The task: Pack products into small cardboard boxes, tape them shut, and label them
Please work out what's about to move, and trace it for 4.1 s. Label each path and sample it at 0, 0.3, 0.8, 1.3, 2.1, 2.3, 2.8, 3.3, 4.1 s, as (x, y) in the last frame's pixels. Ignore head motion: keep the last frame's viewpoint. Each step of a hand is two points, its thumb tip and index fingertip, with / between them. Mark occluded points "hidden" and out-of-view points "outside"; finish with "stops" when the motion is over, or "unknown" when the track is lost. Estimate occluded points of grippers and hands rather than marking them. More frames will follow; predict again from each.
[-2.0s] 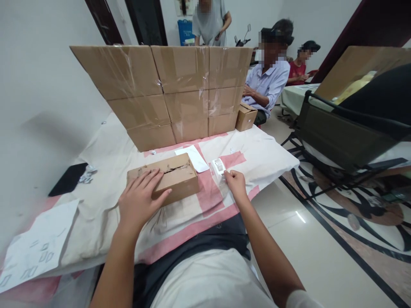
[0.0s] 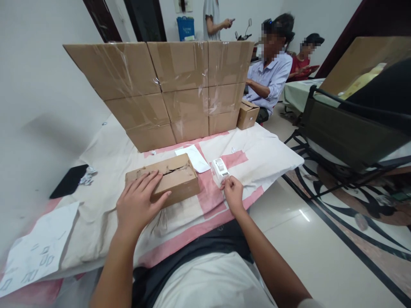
strip of clear tape: (222, 182) (224, 182) (193, 209) (185, 213) (148, 209) (145, 199) (154, 175) (172, 169) (173, 168)
left hand: (167, 190)/(162, 174) (166, 190)/(163, 174) (187, 216)/(193, 210) (182, 216)/(184, 217) (145, 210)/(133, 208) (138, 194)/(125, 187) (155, 172)/(151, 165) (175, 171)/(171, 156) (175, 167)/(175, 159)
right hand: (226, 179)/(224, 185) (226, 180)/(225, 189) (193, 211)/(200, 222) (185, 224)/(189, 227) (194, 187)/(195, 183) (184, 176)/(181, 160) (183, 175)/(178, 164) stops

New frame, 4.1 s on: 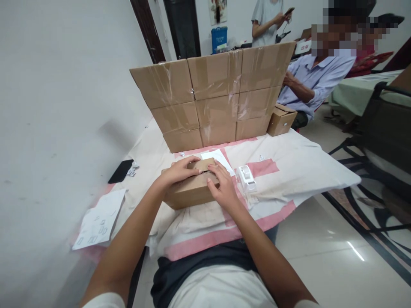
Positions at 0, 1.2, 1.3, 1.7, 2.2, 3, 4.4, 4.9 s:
worn brown cardboard box: (190, 185) (172, 190) (172, 190) (172, 189) (169, 177) stops
white label sheet: (219, 159) (215, 162) (215, 164) (219, 167) (223, 169) (206, 167) (217, 166) (222, 167)
left hand: (202, 170)/(202, 163) (177, 169)/(180, 165) (177, 169)/(180, 165) (180, 167)/(180, 167) (173, 159)/(176, 158) (219, 181)/(214, 173) (217, 179)/(220, 176) (217, 181)/(220, 177)
right hand: (210, 179)/(206, 169) (219, 175)/(218, 170) (222, 169)/(219, 167) (223, 170)/(225, 164) (225, 175)/(227, 168) (221, 172)/(219, 173) (220, 176)/(225, 171) (221, 176)/(225, 172)

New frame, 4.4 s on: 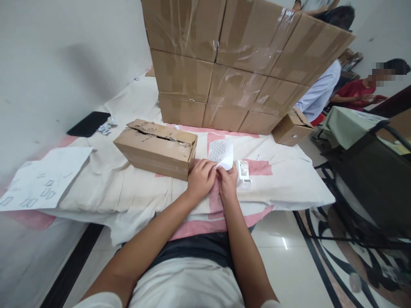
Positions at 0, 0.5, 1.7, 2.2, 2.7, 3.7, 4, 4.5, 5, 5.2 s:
white label sheet: (221, 154) (226, 157) (229, 160) (227, 161) (220, 160) (219, 152) (222, 157) stops
small label sticker: hidden hidden hidden hidden (210, 164) (212, 167) (215, 167) (212, 160) (199, 153) (197, 151)
left hand: (214, 168)/(218, 166) (213, 169)/(218, 166) (216, 169)/(217, 170) (213, 164)/(214, 168) (210, 163)/(209, 168) (213, 165)/(212, 172) (214, 166)/(213, 169) (187, 173)/(183, 172) (118, 152)/(116, 156) (117, 156)/(117, 157)
right hand: (218, 166)/(224, 161) (219, 166)/(224, 162) (220, 169)/(226, 164) (222, 170)/(226, 167) (224, 169)/(227, 161) (207, 170)/(207, 159) (218, 169)/(213, 166) (217, 158)/(214, 157) (203, 157)/(199, 151) (200, 156)/(197, 149)

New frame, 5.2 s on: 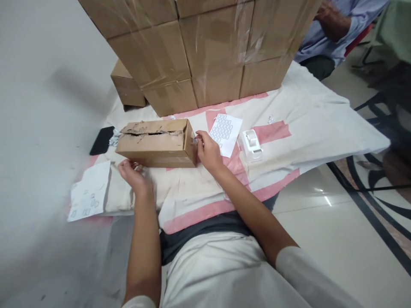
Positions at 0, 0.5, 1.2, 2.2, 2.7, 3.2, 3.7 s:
right hand: (199, 140)/(194, 134) (197, 142)/(192, 137) (198, 142)/(196, 137) (201, 140)/(200, 142) (199, 142)/(194, 142) (196, 145)/(193, 145) (196, 145)/(194, 146)

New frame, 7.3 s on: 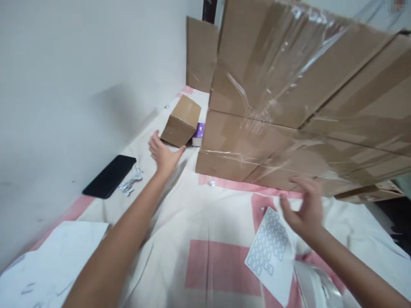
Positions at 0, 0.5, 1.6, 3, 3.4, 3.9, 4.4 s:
small cardboard box with loose flaps: (181, 121) (179, 119) (141, 116) (167, 125) (162, 126) (146, 126) (95, 113)
purple tissue pack: (199, 133) (199, 133) (199, 133) (199, 133) (195, 126) (181, 131) (154, 140)
right hand: (281, 193)/(291, 182) (189, 131)/(195, 130) (157, 143)/(154, 137) unknown

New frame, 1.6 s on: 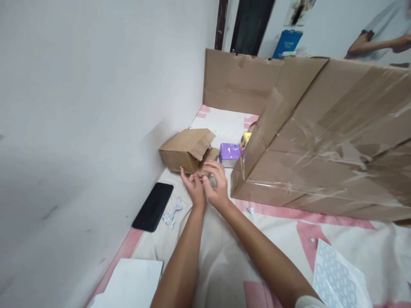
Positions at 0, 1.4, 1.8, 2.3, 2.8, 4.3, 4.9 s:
small cardboard box with loose flaps: (188, 151) (203, 154) (198, 156) (183, 157) (167, 170) outside outside
purple tissue pack: (230, 154) (230, 154) (227, 150) (219, 159) (206, 175) outside outside

